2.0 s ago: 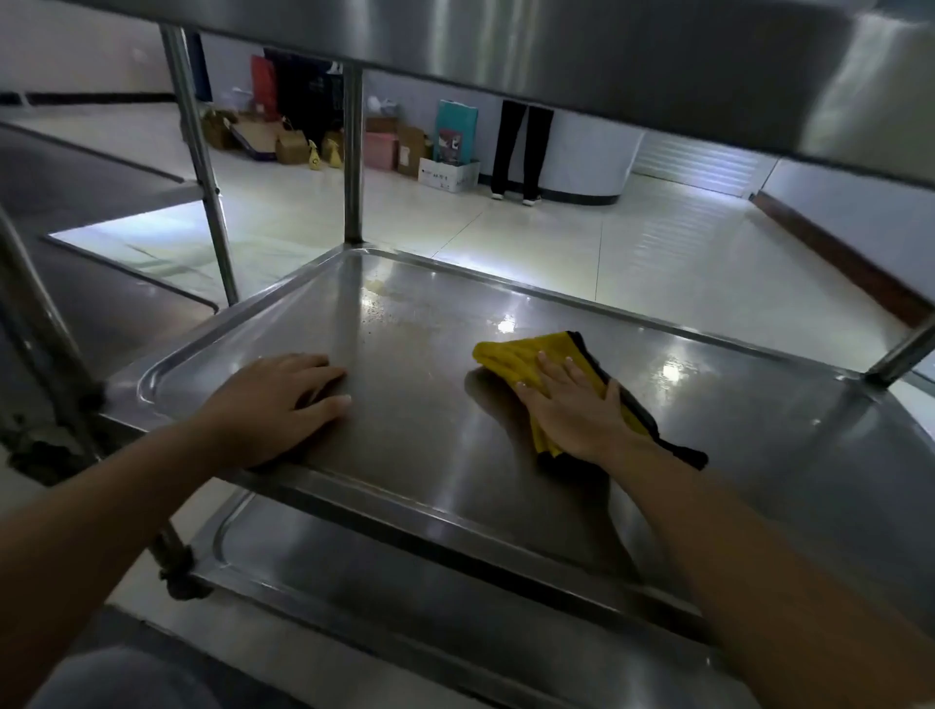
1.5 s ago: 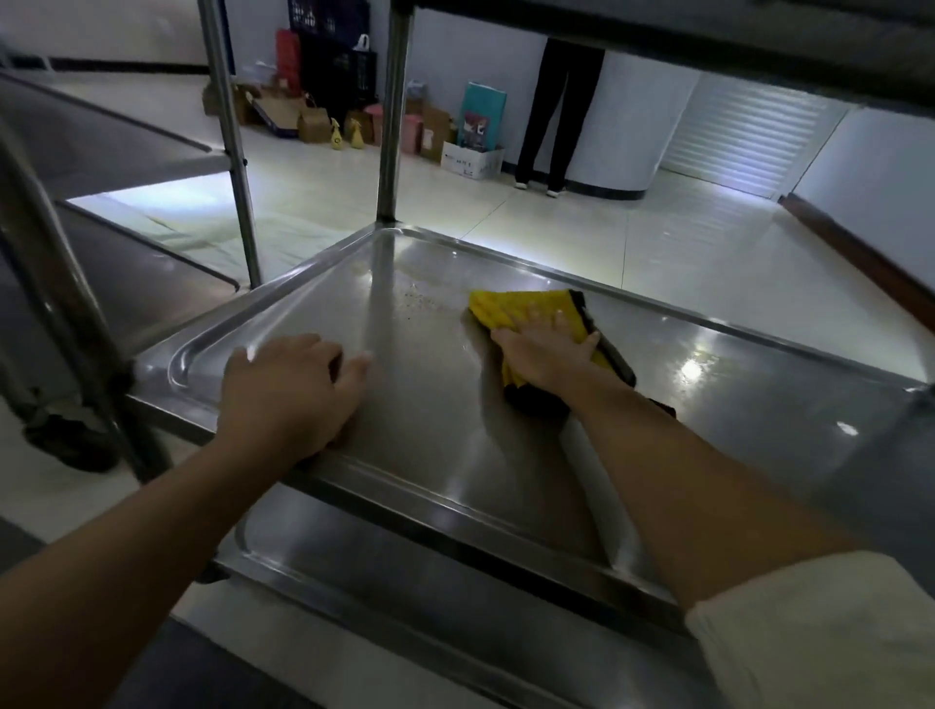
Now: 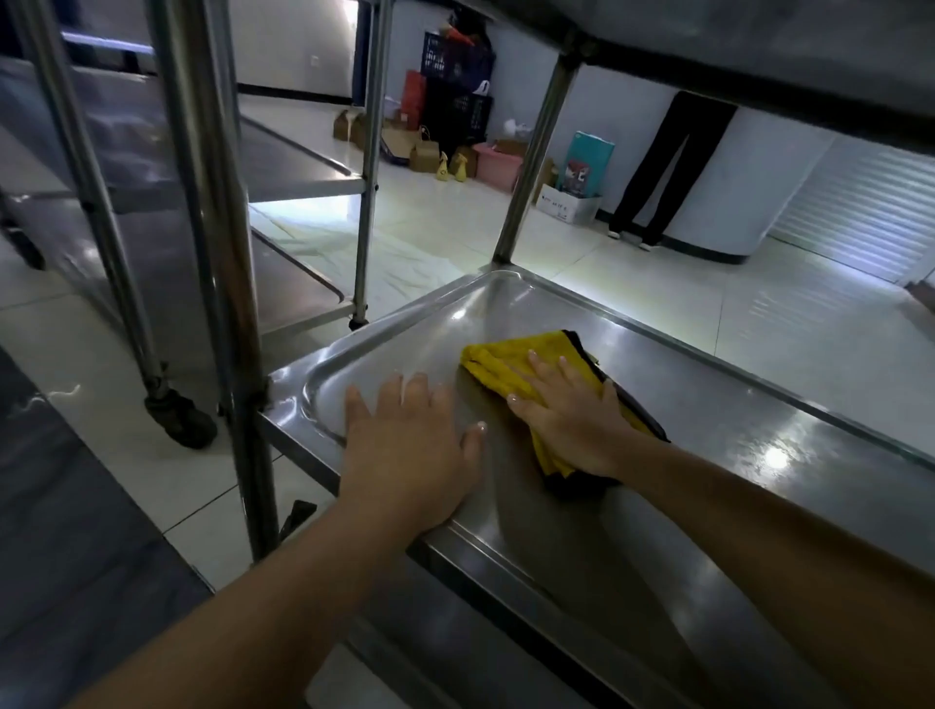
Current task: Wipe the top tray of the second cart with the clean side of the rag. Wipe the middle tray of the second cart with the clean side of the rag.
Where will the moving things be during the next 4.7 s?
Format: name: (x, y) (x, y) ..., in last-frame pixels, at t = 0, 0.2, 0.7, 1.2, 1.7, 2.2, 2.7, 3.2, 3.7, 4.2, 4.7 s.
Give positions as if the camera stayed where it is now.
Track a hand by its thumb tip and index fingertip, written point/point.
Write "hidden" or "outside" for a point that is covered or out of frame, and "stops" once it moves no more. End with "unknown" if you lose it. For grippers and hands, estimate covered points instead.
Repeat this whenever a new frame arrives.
yellow rag with black trim: (552, 395) (522, 330) (574, 432) (635, 435) (755, 482) (709, 465) outside (850, 541) outside outside outside
left hand: (481, 416)/(447, 383) (481, 415)/(445, 383) (500, 393)/(444, 338) (515, 395)/(486, 406) (498, 402)/(477, 414) (668, 478)/(630, 462) (729, 528)/(667, 458) (690, 518)/(657, 451) (708, 653)/(647, 621) (365, 640)/(409, 585) (376, 608)/(383, 541)
right hand: (511, 393)/(512, 352) (484, 315)/(502, 299) (543, 456)/(522, 404) (579, 428)/(574, 386) (681, 443)/(722, 430) (680, 449)/(699, 429) outside (873, 523)/(823, 511) outside outside outside

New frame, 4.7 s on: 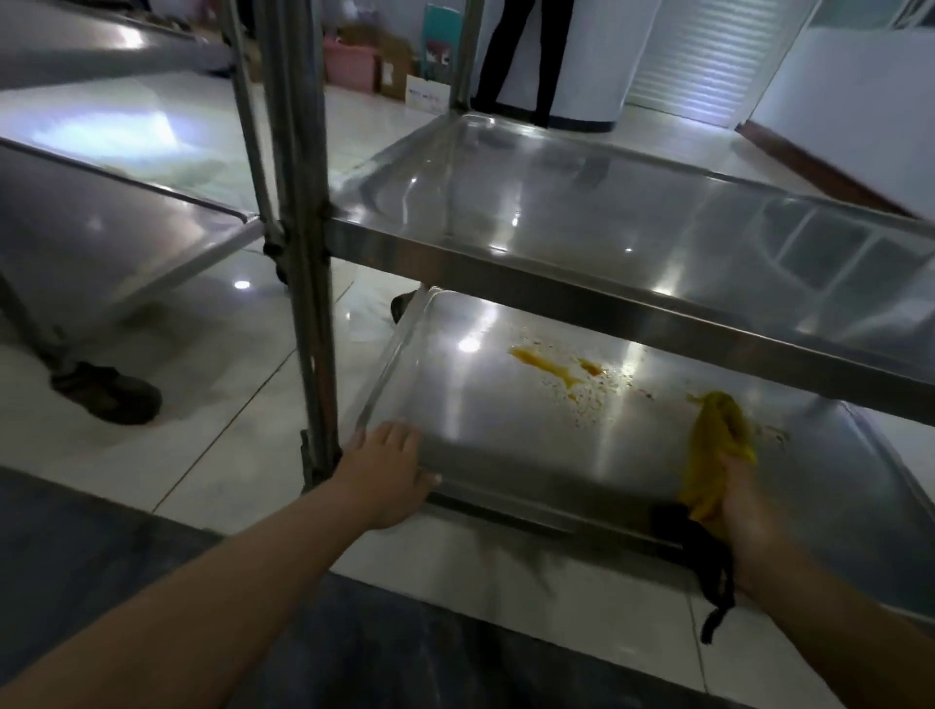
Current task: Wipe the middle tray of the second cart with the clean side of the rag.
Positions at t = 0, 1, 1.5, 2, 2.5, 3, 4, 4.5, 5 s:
yellow rag with black trim: (713, 475) (562, 443) (577, 454) (537, 454) (662, 479) (527, 433) (755, 504) (920, 557) (737, 481)
left hand: (439, 470)/(417, 417) (432, 505)/(389, 427) (421, 485)/(393, 430) (439, 472)/(405, 426) (508, 479)/(442, 420) (489, 476)/(437, 420) (673, 512)/(626, 454) (692, 523)/(633, 457) (683, 521)/(622, 454)
right hand: (722, 429)/(677, 458) (514, 426)/(543, 410) (555, 466)/(573, 432) (507, 478)/(508, 443) (639, 487)/(662, 461) (498, 450)/(500, 417) (700, 506)/(715, 467) (880, 552)/(900, 534) (699, 492)/(700, 458)

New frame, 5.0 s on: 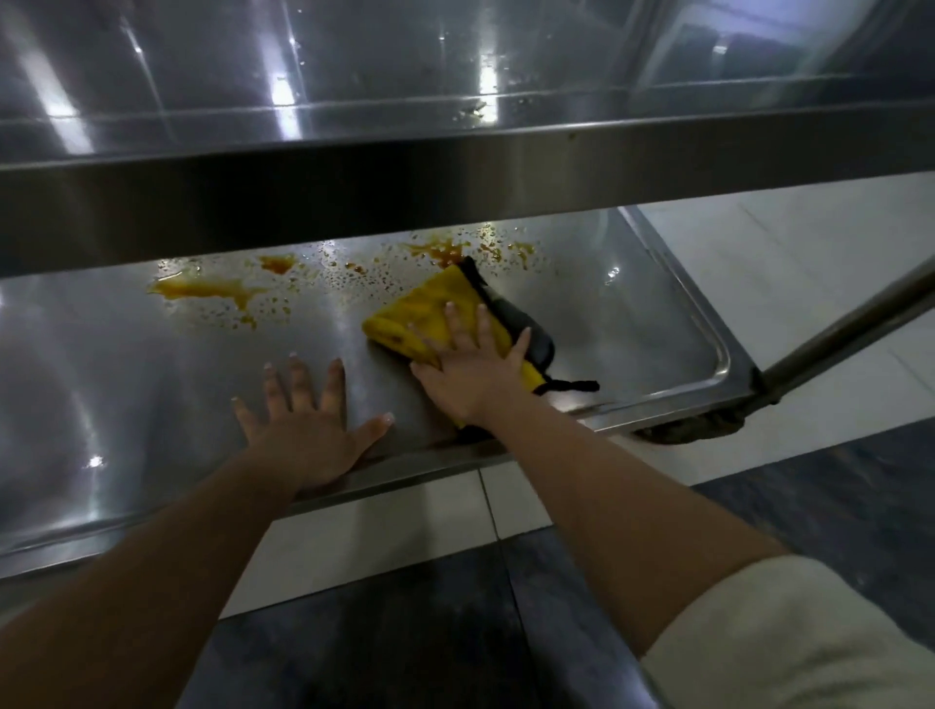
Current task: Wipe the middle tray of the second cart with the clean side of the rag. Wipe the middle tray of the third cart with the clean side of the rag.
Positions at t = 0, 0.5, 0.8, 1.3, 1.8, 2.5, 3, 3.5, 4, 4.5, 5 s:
yellow rag with black trim: (456, 327) (597, 294) (426, 331) (403, 314) (170, 347) (247, 368) (564, 330) (569, 332) hidden hidden hidden
left hand: (386, 411)/(330, 354) (402, 414)/(344, 355) (377, 422)/(323, 358) (171, 460)/(131, 399) (153, 456)/(46, 414) (224, 451)/(146, 401) (290, 405)/(177, 389) (453, 489)/(418, 415) unknown
right hand: (415, 361)/(414, 318) (552, 293)/(581, 278) (383, 352)/(397, 318) (336, 308)/(375, 288) (126, 365)/(157, 330) (210, 409)/(224, 361) (532, 339)/(556, 313) (572, 328)/(558, 312) unknown

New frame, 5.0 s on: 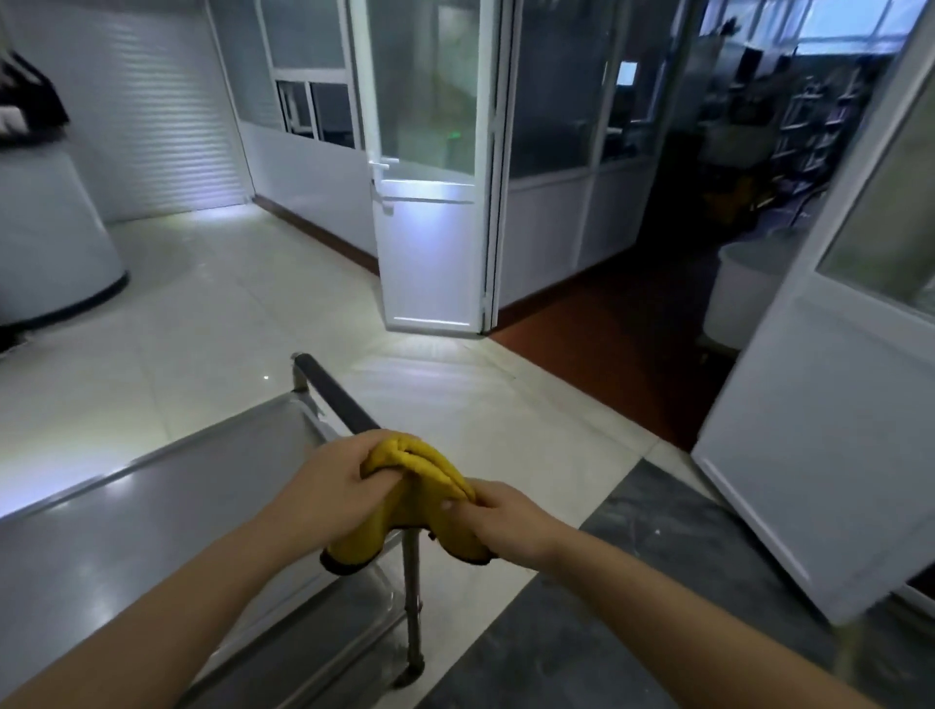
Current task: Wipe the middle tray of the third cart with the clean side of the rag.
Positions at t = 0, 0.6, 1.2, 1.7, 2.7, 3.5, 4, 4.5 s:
yellow rag with black trim: (412, 494) (573, 371) (510, 287) (423, 279) (208, 279) (44, 375) outside (92, 497)
left hand: (402, 459)/(425, 439) (571, 386)/(581, 356) (510, 297)/(499, 273) (414, 282)/(412, 280) (213, 323)/(192, 339) (114, 400)/(96, 426) (120, 398)/(131, 419) (173, 462)/(190, 479)
right hand: (440, 500)/(433, 508) (567, 340)/(575, 336) (514, 284)/(498, 266) (428, 272)/(410, 265) (209, 275)/(188, 280) (41, 371)/(19, 389) outside (87, 496)/(87, 513)

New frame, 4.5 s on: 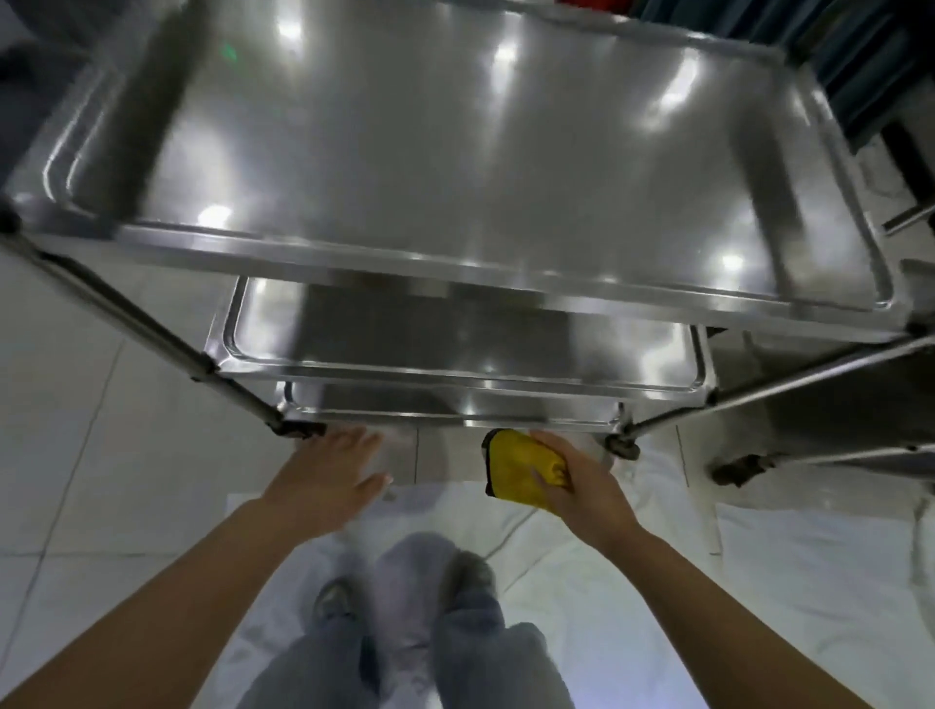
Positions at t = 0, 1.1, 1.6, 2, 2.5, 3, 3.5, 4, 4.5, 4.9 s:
yellow rag with black trim: (523, 468) (509, 407) (469, 403) (487, 398) (509, 392) (539, 404) (552, 363) (577, 375) (553, 350) (517, 378)
left hand: (389, 469)/(381, 429) (420, 414)/(392, 387) (417, 412)/(394, 385) (418, 412)/(393, 385) (425, 414)/(392, 384) (490, 416)/(469, 380) (489, 421)/(470, 382) (489, 421)/(468, 383) (490, 421)/(470, 383) (483, 423)/(452, 385)
right hand: (529, 471)/(531, 429) (481, 427)/(498, 396) (457, 423)/(456, 397) unknown

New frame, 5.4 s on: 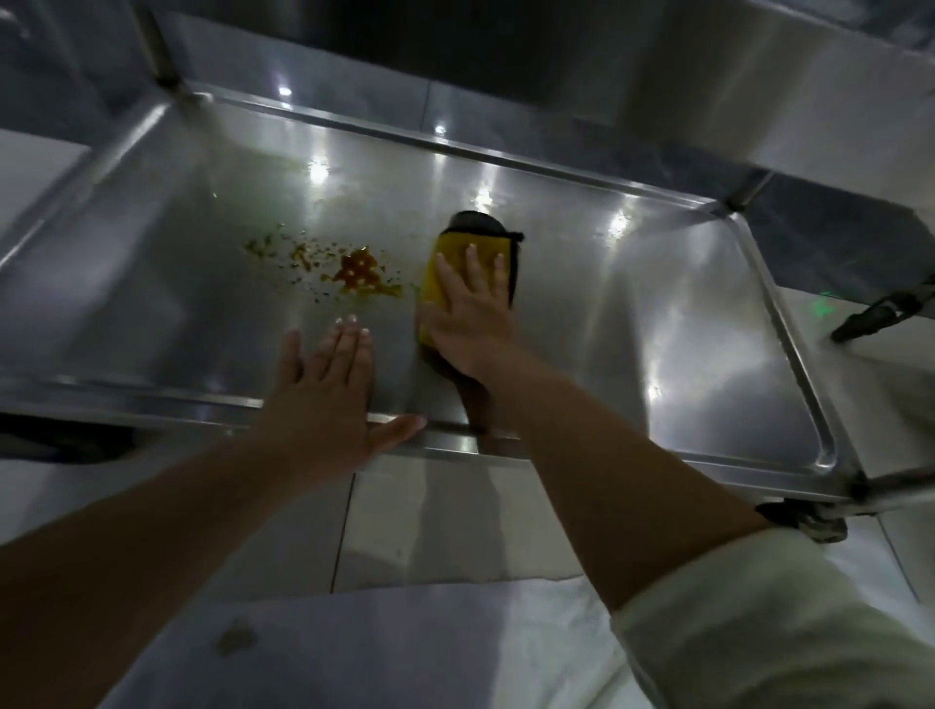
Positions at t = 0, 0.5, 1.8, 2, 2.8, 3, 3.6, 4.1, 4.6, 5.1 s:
yellow rag with black trim: (472, 278) (431, 266) (215, 253) (200, 246) (168, 235) (147, 210) (318, 160) (366, 231) (364, 218) (509, 213)
left hand: (420, 408)/(363, 324) (274, 370)/(198, 283) (150, 335)/(101, 274) (145, 333)/(96, 268) (149, 332)/(104, 264) (145, 333)/(110, 273) (158, 331)/(122, 272) (225, 313)/(188, 279) (323, 328)/(299, 293) (327, 331)/(302, 286)
right hand: (420, 302)/(442, 254) (396, 281)/(415, 242) (254, 287)/(197, 243) (223, 287)/(174, 230) (180, 264)/(175, 227) (154, 249)/(119, 208) (285, 179)/(288, 146) (332, 259)/(333, 218) (339, 255)/(326, 213) (482, 241)/(482, 204)

